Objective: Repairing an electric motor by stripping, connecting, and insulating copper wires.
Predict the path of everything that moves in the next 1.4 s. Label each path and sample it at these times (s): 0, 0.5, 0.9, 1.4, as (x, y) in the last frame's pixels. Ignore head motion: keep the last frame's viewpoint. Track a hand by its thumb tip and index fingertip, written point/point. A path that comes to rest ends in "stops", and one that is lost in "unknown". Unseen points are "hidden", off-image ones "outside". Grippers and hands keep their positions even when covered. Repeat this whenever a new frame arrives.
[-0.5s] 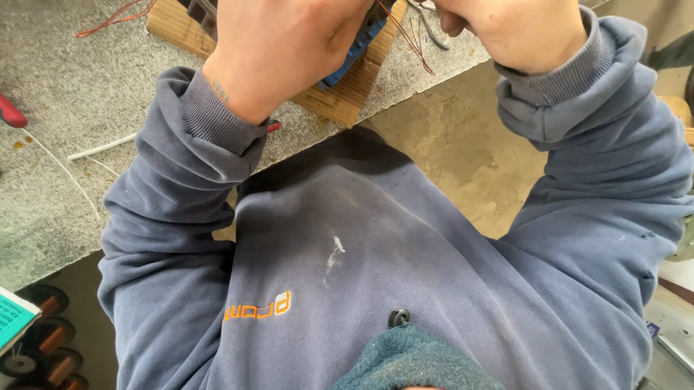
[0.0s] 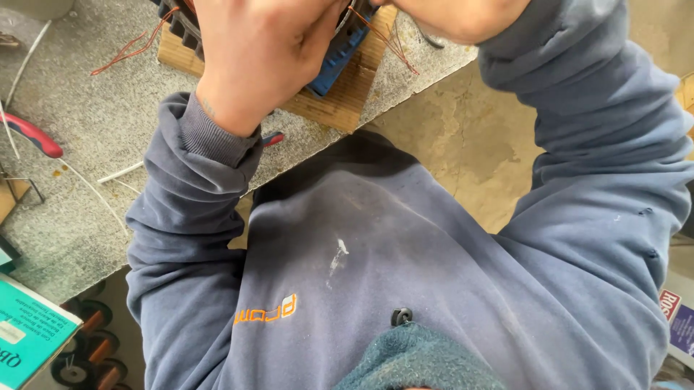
left hand: (325, 1)/(332, 1) (345, 4)/outside (406, 6)/outside (435, 22)/outside

